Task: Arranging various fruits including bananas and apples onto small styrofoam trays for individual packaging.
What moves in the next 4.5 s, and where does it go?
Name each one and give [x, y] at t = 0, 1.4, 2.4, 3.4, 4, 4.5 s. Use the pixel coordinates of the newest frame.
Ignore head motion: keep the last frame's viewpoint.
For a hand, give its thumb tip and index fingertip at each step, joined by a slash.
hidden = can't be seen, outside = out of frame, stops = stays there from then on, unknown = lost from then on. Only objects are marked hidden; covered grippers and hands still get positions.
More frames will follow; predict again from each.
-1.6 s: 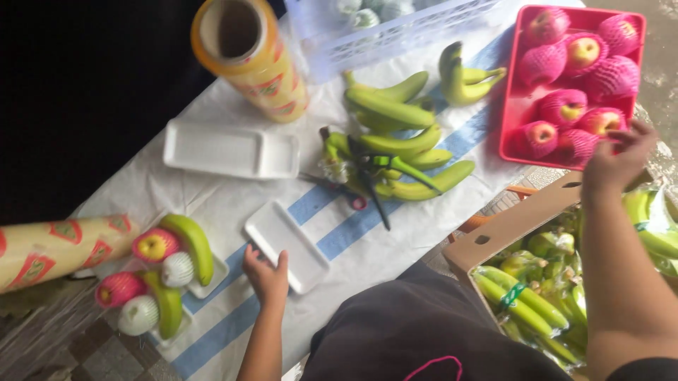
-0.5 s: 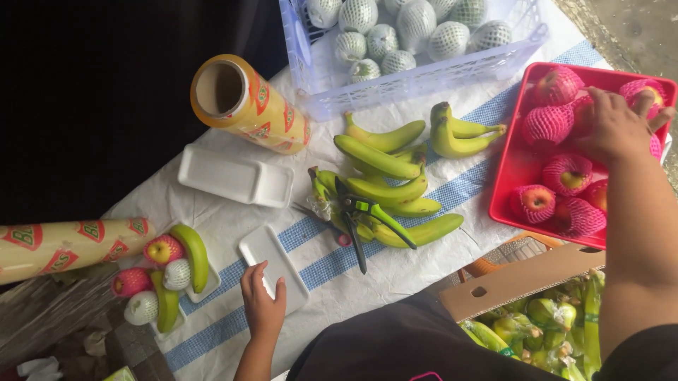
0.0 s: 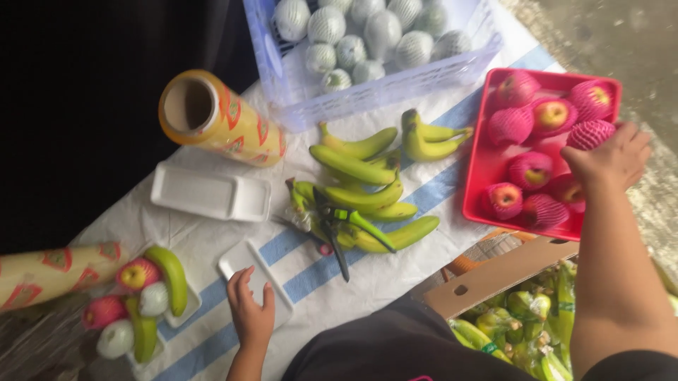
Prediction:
apple in pink foam net: [592, 139] [210, 327] [209, 360] [233, 260] [231, 258] [238, 260]
guava in white foam net: [431, 18] [431, 18] [431, 18] [431, 18] [429, 17] [372, 12]
left hand: [268, 286]/[254, 270] [197, 376]/[152, 345] outside/[169, 348] [223, 259]/[219, 254] [234, 254]/[213, 251] [222, 272]/[192, 266]
right hand: [568, 149]/[619, 131] [221, 308]/[218, 281] outside/[200, 326] [428, 132]/[430, 118] [417, 24]/outside [377, 45]/outside

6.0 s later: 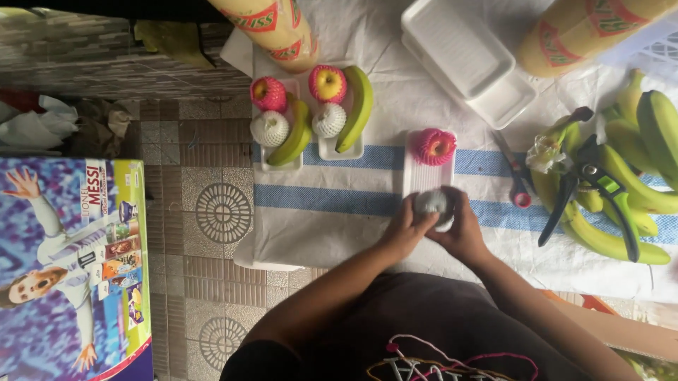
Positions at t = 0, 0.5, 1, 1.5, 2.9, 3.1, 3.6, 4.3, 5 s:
guava in white foam net: [432, 206] [432, 184] [434, 184] [436, 195] [434, 182] stops
black and green pruning shears: [589, 180] [589, 180] [589, 180] [589, 180] [589, 180] [589, 180] [589, 180] [606, 217] outside
left hand: [437, 214]/[418, 195] [425, 196]/[411, 175] [425, 198]/[414, 173] [433, 200]/[417, 181] [423, 201]/[406, 170] [414, 198]/[406, 178] [544, 190]/[549, 169] outside outside
right hand: [420, 228]/[445, 188] [421, 200]/[448, 172] [418, 204]/[451, 171] [421, 212]/[451, 179] outside outside outside [559, 235]/[599, 208] outside/[661, 333]

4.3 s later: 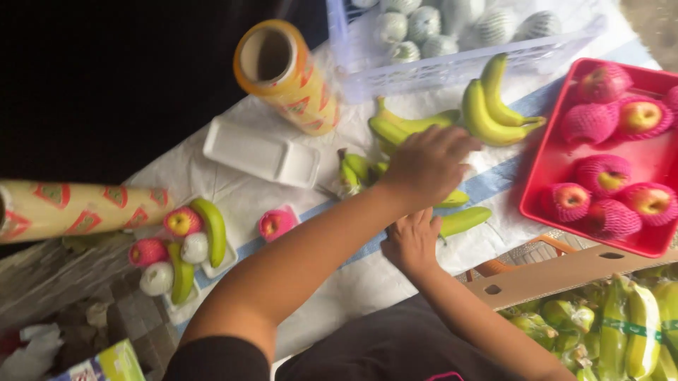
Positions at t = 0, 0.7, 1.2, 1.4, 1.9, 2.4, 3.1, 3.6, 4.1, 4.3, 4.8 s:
white foam tray: [286, 215] [286, 215] [286, 215] [286, 215] [286, 215] [286, 215] [286, 215] [286, 215] [286, 215] [286, 215] [275, 256]
green banana: [497, 95] [495, 103] [402, 140] [399, 140] [404, 146] [393, 182] [326, 265] [328, 252] [311, 255] [308, 255] [297, 256]
green banana: [484, 124] [496, 153] [428, 173] [426, 173] [428, 177] [431, 174] [486, 169] stops
black and green pruning shears: [413, 212] [532, 274] [470, 243] [459, 239] [461, 235] [494, 191] [513, 158] hidden hidden hidden hidden
left hand: [466, 167]/[477, 142] [497, 123]/[510, 117] [407, 172]/[418, 153] [400, 174]/[413, 153] [406, 177]/[418, 159] [440, 225]/[412, 162] [338, 282]/[319, 257] [339, 264]/[313, 246] [267, 260]/[252, 254] [287, 254]/[266, 248] [271, 252]/[254, 246]
right hand: [390, 244]/[400, 210] [536, 318]/[509, 281] [470, 277]/[450, 259] [462, 271]/[446, 250] [461, 261]/[447, 246] [470, 225]/[469, 203] [491, 129]/[497, 133] [333, 244]/[337, 219] [303, 237]/[312, 227] [298, 239]/[308, 226] [295, 242]/[307, 224]

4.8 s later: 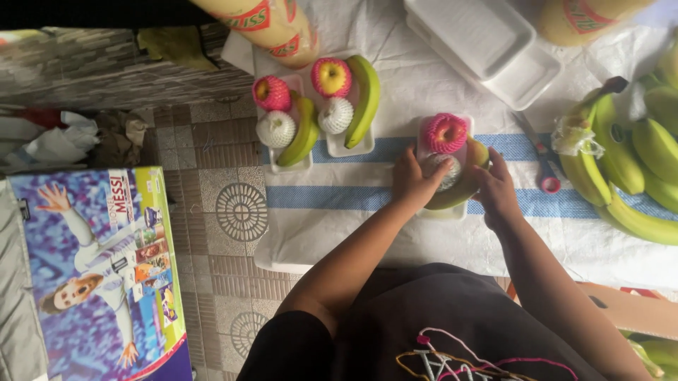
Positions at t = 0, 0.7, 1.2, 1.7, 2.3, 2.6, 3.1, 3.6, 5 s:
white foam tray: [444, 169] [411, 110] [411, 89] stops
apple in pink foam net: [445, 133] [410, 69] [413, 35] stops
guava in white foam net: [443, 170] [408, 109] [409, 78] stops
green banana: [467, 181] [437, 110] [434, 88] stops
white foam tray: [471, 29] [471, 29] [451, 5] outside [446, 183] [459, 190] [506, 193] stops
stack of white foam trays: [477, 41] [477, 41] [477, 41] [478, 10] [504, 10] stops
left hand: [454, 165]/[416, 146] [426, 124]/[382, 94] [401, 153]/[421, 158] [395, 134]/[419, 135] [411, 204]/[403, 177] [434, 180]/[428, 156] [582, 185]/[602, 160] outside outside
right hand: [474, 164]/[488, 149] [436, 100]/[450, 93] [459, 58]/outside [470, 45]/outside [452, 233]/[472, 175] [528, 249]/[565, 210] outside outside outside

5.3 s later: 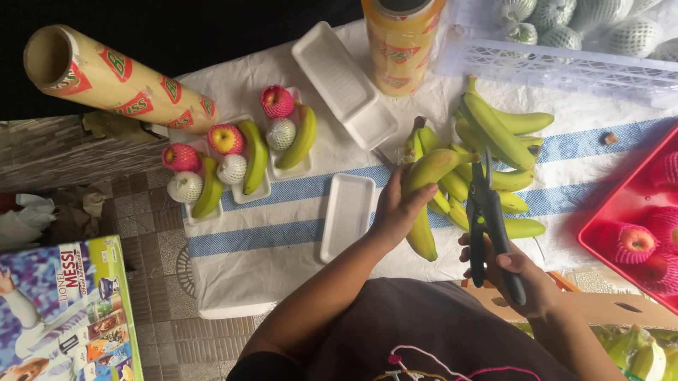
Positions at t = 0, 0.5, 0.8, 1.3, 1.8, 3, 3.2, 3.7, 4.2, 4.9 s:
green banana: [424, 182] [431, 186] [412, 186] [368, 203] [348, 217] [327, 217] stops
black and green pruning shears: [485, 214] [486, 218] [571, 204] [584, 151] [576, 161] stops
apple in pink foam net: outside outside outside outside outside outside [512, 224] [443, 219] [386, 214] [310, 230]
left hand: [433, 186]/[425, 168] [445, 193]/[427, 171] [428, 187]/[408, 168] [381, 201]/[359, 185] [355, 212]/[346, 211] [389, 197]/[392, 187] [471, 192]/[508, 198] [428, 216]/[431, 178] [349, 202]/[366, 194] [313, 256]/[291, 218]
right hand: [500, 260]/[465, 237] [497, 255]/[471, 233] [548, 215]/[553, 207] [589, 176]/[616, 170] outside [648, 225]/outside [508, 244]/[545, 229] [468, 211]/[463, 203] [417, 196]/[393, 184] [356, 217]/[357, 217]

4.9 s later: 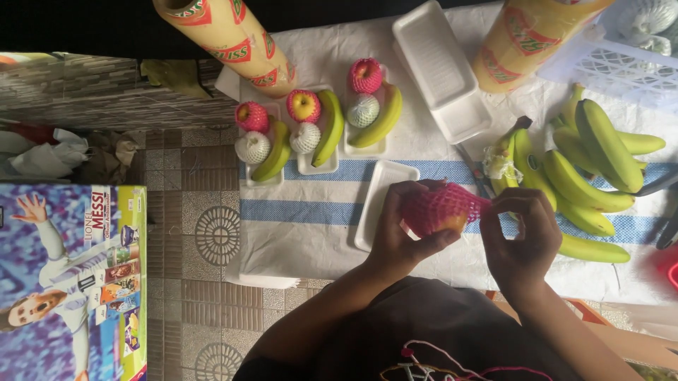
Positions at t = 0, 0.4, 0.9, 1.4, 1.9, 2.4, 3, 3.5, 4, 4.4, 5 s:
green banana: [398, 204] [398, 204] [398, 204] [398, 204] [394, 217] [328, 260] [323, 251] [401, 224] [403, 214] [403, 214] [403, 219]
apple in pink foam net: [438, 210] [437, 231] [417, 220] [425, 214] [408, 173] [380, 187] [382, 186] [387, 181] stops
left hand: [454, 237]/[429, 193] [436, 253]/[429, 212] [422, 230]/[406, 181] [397, 199]/[411, 177] [400, 230]/[374, 209] [327, 270]/[330, 253] [332, 267]/[330, 244] [390, 247]/[390, 232] [389, 242]/[387, 218] [394, 239]/[386, 211] [374, 238]/[358, 221]
right hand: [483, 206]/[492, 206] [466, 211]/[470, 205] [444, 229]/[441, 201] [410, 244]/[435, 181] [403, 189]/[410, 153] [393, 203]/[373, 173] [397, 200]/[371, 172] [402, 224]/[410, 198] [408, 212]/[421, 197] [496, 183]/[508, 164] outside

